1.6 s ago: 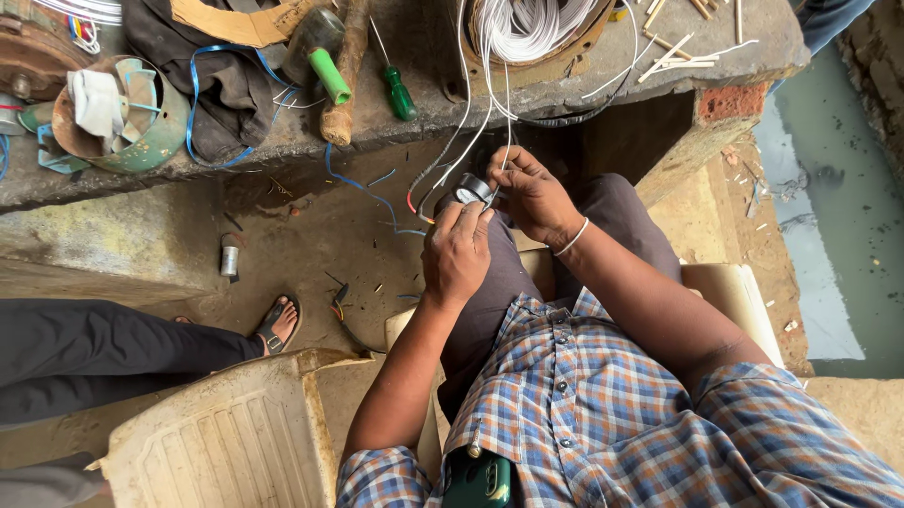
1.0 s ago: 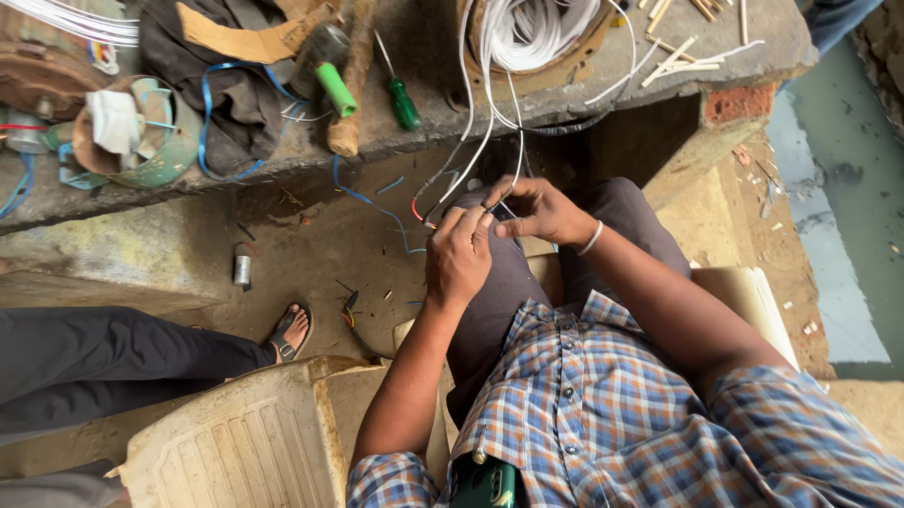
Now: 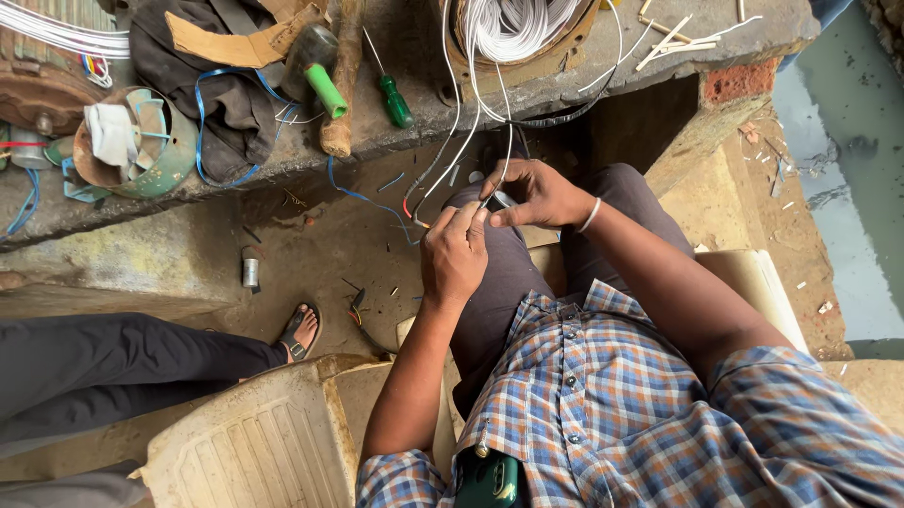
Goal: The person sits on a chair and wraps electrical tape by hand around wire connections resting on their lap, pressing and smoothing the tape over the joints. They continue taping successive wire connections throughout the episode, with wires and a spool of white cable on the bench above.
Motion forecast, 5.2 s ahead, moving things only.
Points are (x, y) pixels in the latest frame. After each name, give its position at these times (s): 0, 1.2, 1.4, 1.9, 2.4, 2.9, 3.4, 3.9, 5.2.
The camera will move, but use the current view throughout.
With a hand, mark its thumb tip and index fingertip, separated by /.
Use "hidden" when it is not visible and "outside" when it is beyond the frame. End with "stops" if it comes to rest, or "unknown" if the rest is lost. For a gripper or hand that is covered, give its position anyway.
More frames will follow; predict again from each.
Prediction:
black electrical tape roll: (503, 202) (499, 204) (506, 200) (497, 203) (476, 182) (509, 195) (503, 198) (473, 180) (506, 186)
right hand: (498, 226)/(481, 197) (492, 219)/(477, 194) (500, 221)/(485, 195) (491, 214)/(477, 189) (488, 189)/(479, 165) (496, 220)/(484, 193) (491, 219)/(472, 190) (484, 195)/(467, 175) (490, 212)/(479, 188)

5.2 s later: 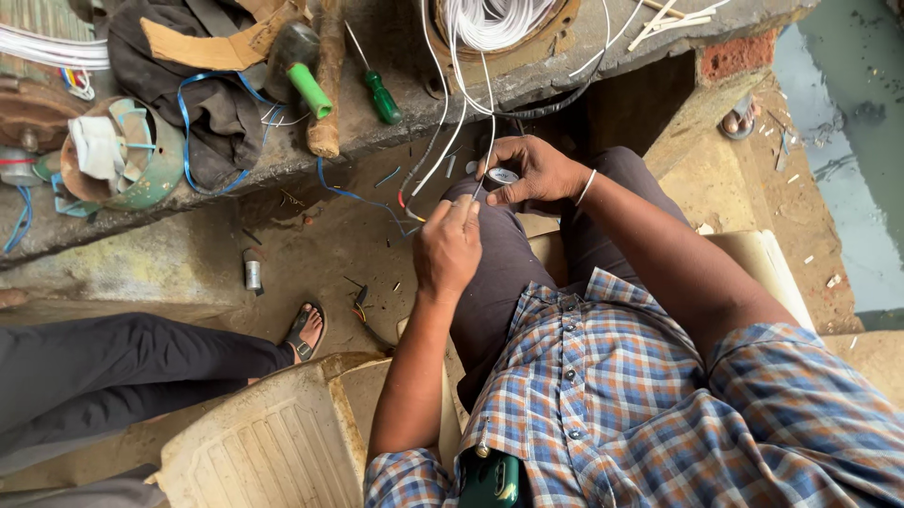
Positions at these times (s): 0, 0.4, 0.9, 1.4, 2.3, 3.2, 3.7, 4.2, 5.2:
black electrical tape roll: (500, 178) (473, 172) (504, 175) (506, 178) (506, 168) (507, 166) (499, 162) (524, 165) (538, 225)
white wires with taped joints: (479, 186) (479, 190) (476, 187) (481, 185) (482, 184) (479, 184) (489, 182) (500, 150) (484, 180)
left hand: (475, 206)/(470, 197) (478, 204)/(473, 195) (476, 204)/(472, 196) (476, 205)/(473, 197) (478, 206)/(473, 194) (476, 203)/(473, 194) (479, 206)/(478, 194) (518, 138)/(510, 122) (515, 232)/(510, 210)
right hand: (485, 206)/(472, 180) (470, 185)/(458, 169) (496, 194)/(474, 171) (490, 203)/(478, 177) (489, 201)/(479, 171) (496, 194)/(479, 164) (492, 174)/(468, 159) (503, 199)/(504, 150) (526, 251)/(519, 202)

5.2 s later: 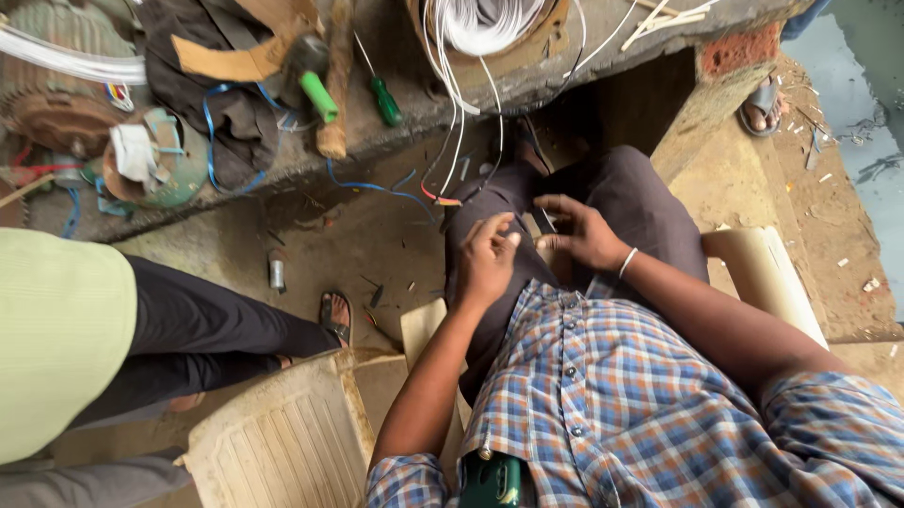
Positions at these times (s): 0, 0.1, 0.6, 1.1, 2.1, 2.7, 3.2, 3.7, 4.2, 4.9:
black electrical tape roll: (541, 223) (536, 225) (539, 241) (528, 237) (574, 153) (594, 141) (589, 139) (602, 117) (517, 193) (514, 204)
white wires with taped joints: (487, 176) (487, 176) (487, 176) (487, 176) (514, 192) (541, 196) (540, 181) (520, 177) (529, 183) (527, 187)
left hand: (518, 229)/(513, 208) (513, 234)/(508, 214) (526, 235)/(527, 227) (432, 197)/(427, 173) (470, 204)/(437, 208) (536, 240)/(524, 228) (516, 216)/(510, 186) (481, 201)/(482, 187) (496, 205)/(482, 180) (495, 205)/(500, 188)
right hand: (529, 248)/(523, 201) (529, 246)/(524, 199) (535, 268)/(525, 220) (528, 260)/(510, 218) (602, 136)/(546, 157) (637, 105)/(583, 141) (617, 103)/(570, 148) (637, 79)/(590, 123) (523, 210)/(513, 167) (520, 221)/(506, 182)

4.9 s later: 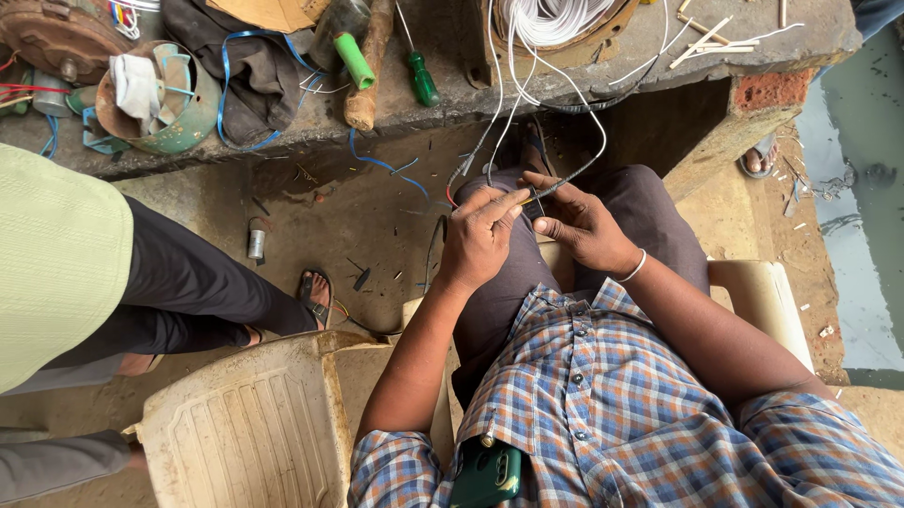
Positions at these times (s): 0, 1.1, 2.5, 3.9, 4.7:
black electrical tape roll: (533, 206) (528, 183) (530, 192) (529, 211) (541, 213)
left hand: (516, 204)/(524, 188) (522, 210)/(518, 207) stops
right hand: (537, 224)/(526, 182) (536, 202)/(548, 161) (527, 204)/(541, 193) (528, 221)/(529, 196) (533, 234)/(532, 201)

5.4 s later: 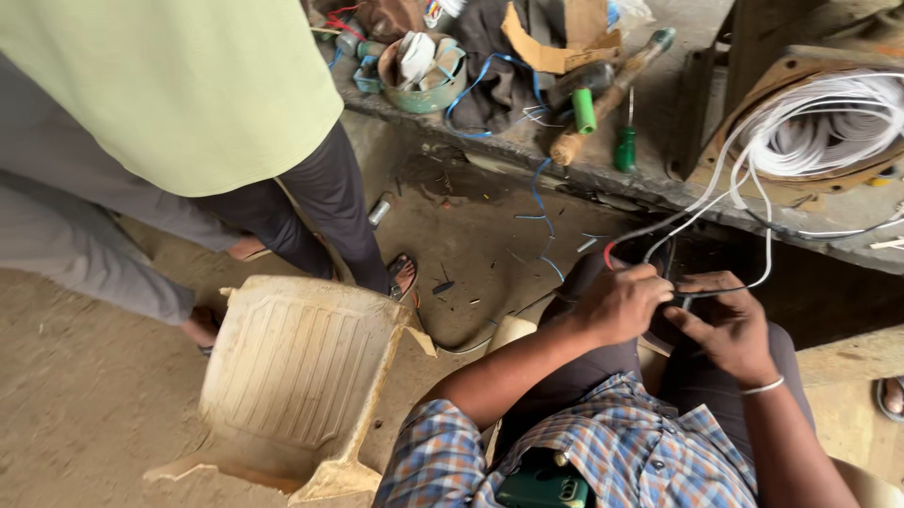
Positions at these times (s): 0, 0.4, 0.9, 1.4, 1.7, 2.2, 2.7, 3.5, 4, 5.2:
black electrical tape roll: (677, 308) (703, 276) (694, 298) (693, 309) (688, 292) (683, 315) (674, 315) (677, 317) (673, 295) (669, 308)
white wires with taped joints: (702, 294) (737, 286) (719, 283) (710, 294) (718, 298) (700, 298) (693, 300) (691, 301) (701, 302) (688, 295)
left hand: (666, 292)/(665, 291) (684, 291)/(687, 287) (674, 286)/(683, 280) (673, 298)/(676, 293) (671, 305)/(673, 299) (665, 302)/(666, 295) (666, 307)/(662, 303) (661, 303)/(663, 296) (663, 310)/(658, 308) (645, 298)/(653, 299)
right hand: (670, 311)/(680, 285) (695, 280)/(710, 268) (697, 326)/(698, 273) (682, 318)/(692, 291) (693, 315)/(709, 288) (673, 330)/(683, 300) (665, 329)/(668, 300) (667, 330)/(679, 299) (670, 293)/(688, 277) (672, 338)/(675, 292)

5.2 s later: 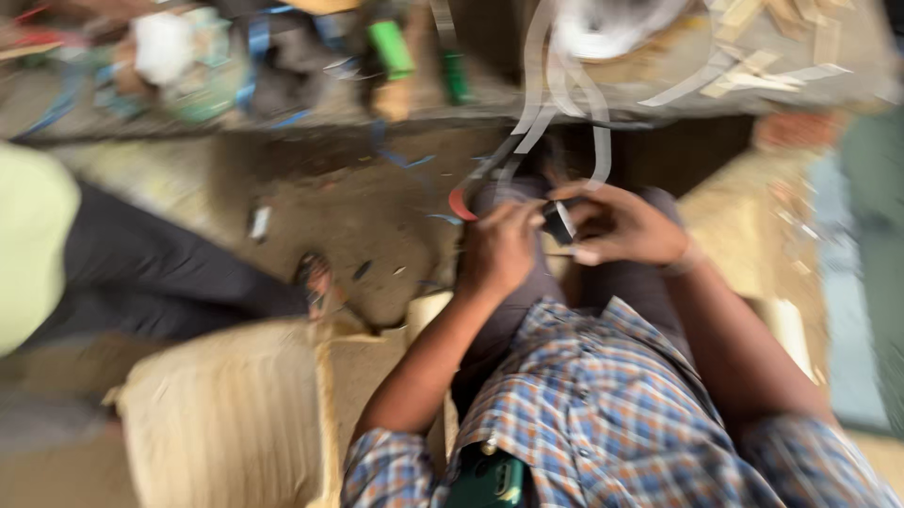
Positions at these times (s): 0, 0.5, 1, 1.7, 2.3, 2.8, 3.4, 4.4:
black electrical tape roll: (559, 222) (569, 220) (562, 206) (557, 208) (570, 211) (560, 214) (553, 204) (573, 210)
left hand: (536, 220)/(544, 217) (545, 221)/(544, 217) (556, 224)/(554, 211) (548, 221)/(545, 214) (549, 215)/(546, 205) (549, 214)/(545, 208) (539, 223)/(543, 219) (551, 214)/(552, 208)
right hand: (572, 249)/(559, 203) (568, 241)/(566, 211) (575, 225)/(575, 190) (575, 232)/(563, 187) (572, 229)/(563, 194) (559, 231)/(556, 203) (552, 210)/(556, 191) (561, 232)/(561, 198)

